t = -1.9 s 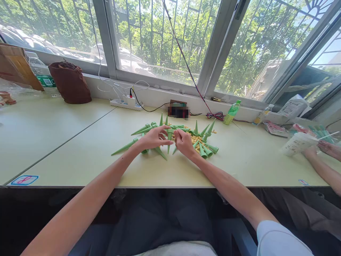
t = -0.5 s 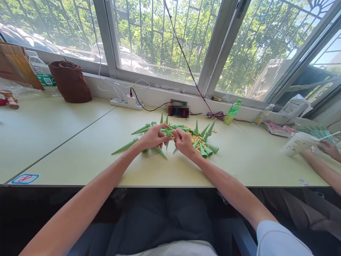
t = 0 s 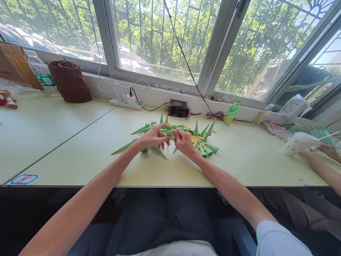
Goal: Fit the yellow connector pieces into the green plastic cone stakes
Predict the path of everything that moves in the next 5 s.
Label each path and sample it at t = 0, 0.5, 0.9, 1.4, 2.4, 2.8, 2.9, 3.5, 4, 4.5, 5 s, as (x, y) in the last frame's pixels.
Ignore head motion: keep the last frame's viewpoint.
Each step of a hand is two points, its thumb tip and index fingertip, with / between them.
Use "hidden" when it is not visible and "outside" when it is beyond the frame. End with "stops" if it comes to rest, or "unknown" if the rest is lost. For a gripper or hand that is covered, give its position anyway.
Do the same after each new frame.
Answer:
left hand: (174, 137)/(172, 130) (171, 126)/(171, 132) (171, 126)/(169, 134) (173, 133)/(173, 134) (172, 140)/(171, 129) (172, 139)/(170, 129) (172, 139)/(171, 129) (172, 138)/(170, 129) (172, 139)/(171, 128) (171, 139)/(171, 129) (172, 136)/(171, 128)

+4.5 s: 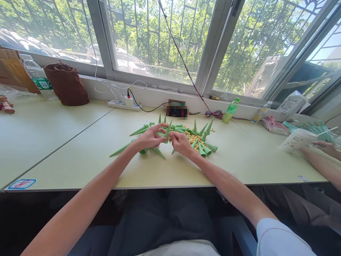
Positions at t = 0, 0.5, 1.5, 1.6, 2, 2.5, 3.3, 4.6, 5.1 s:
green plastic cone stake: (168, 131) (168, 130) (165, 138) (165, 138) (166, 138) (169, 133) (170, 136) (168, 137) (166, 137)
left hand: (169, 140)/(169, 129) (170, 137)/(170, 129) (167, 126)/(168, 135) (168, 128)/(168, 136) (172, 133)/(168, 135) (173, 138)/(165, 139) (172, 145)/(168, 142) (171, 144)/(164, 143) (169, 146)/(161, 144)
right hand: (169, 133)/(172, 142) (169, 133)/(173, 142) (168, 135)/(174, 144) (168, 135)/(173, 144) (170, 133)/(172, 142) (173, 131)/(177, 140) (174, 128)/(178, 139) (172, 130)/(176, 141) (170, 132)/(174, 142)

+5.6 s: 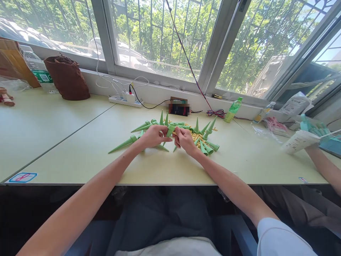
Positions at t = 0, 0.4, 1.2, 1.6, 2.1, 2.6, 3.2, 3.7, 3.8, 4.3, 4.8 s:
green plastic cone stake: (169, 132) (172, 128) (172, 133) (173, 133) (172, 128) (171, 131) (174, 131) (175, 135) (174, 135) (173, 133) (176, 128)
left hand: (172, 140)/(164, 138) (175, 135)/(170, 137) (173, 130)/(172, 132) (174, 132)/(171, 130) (175, 136)/(171, 135) (175, 137)/(172, 136) (175, 135)/(171, 131) (176, 134)/(169, 142) (176, 138)/(169, 142) (175, 139)/(168, 137) (173, 129)/(170, 139)

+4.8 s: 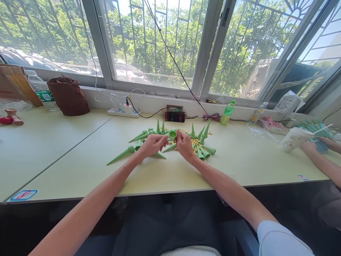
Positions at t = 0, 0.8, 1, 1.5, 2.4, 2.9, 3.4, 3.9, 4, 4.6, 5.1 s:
green plastic cone stake: (172, 135) (171, 138) (171, 138) (169, 134) (166, 141) (169, 137) (166, 140) (169, 137) (169, 137) (166, 139) (168, 137)
left hand: (169, 136)/(167, 146) (172, 147)/(169, 143) (171, 147)/(170, 142) (170, 140)/(166, 144) (167, 137)/(165, 145) (170, 142)/(165, 145) (168, 140)/(164, 147) (170, 143)/(164, 146) (170, 142)/(163, 146) (169, 139)/(164, 145) (171, 142)/(163, 145)
right hand: (177, 130)/(177, 141) (173, 132)/(178, 143) (172, 132)/(179, 143) (170, 133)/(172, 145) (169, 137)/(173, 145) stops

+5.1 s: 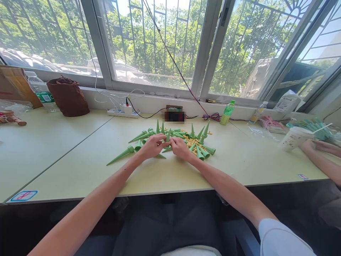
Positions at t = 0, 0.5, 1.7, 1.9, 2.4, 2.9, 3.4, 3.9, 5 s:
green plastic cone stake: (168, 137) (167, 138) (168, 135) (161, 136) (161, 138) stops
small yellow connector piece: hidden hidden hidden hidden hidden hidden hidden (162, 147) (165, 139)
left hand: (171, 142)/(163, 146) (169, 139)/(165, 144) (169, 142)/(166, 145) (166, 134)/(163, 136) (163, 139)/(161, 139) (162, 135)/(160, 134) (162, 133)/(160, 133) (163, 134)/(161, 135) (162, 139)/(162, 140)
right hand: (169, 138)/(174, 146) (168, 137)/(174, 144) (163, 142)/(172, 148) (172, 133)/(175, 142) (169, 138)/(172, 144) (162, 149)/(160, 150) (159, 155)/(153, 153) (161, 150)/(158, 151) (168, 140)/(166, 140)

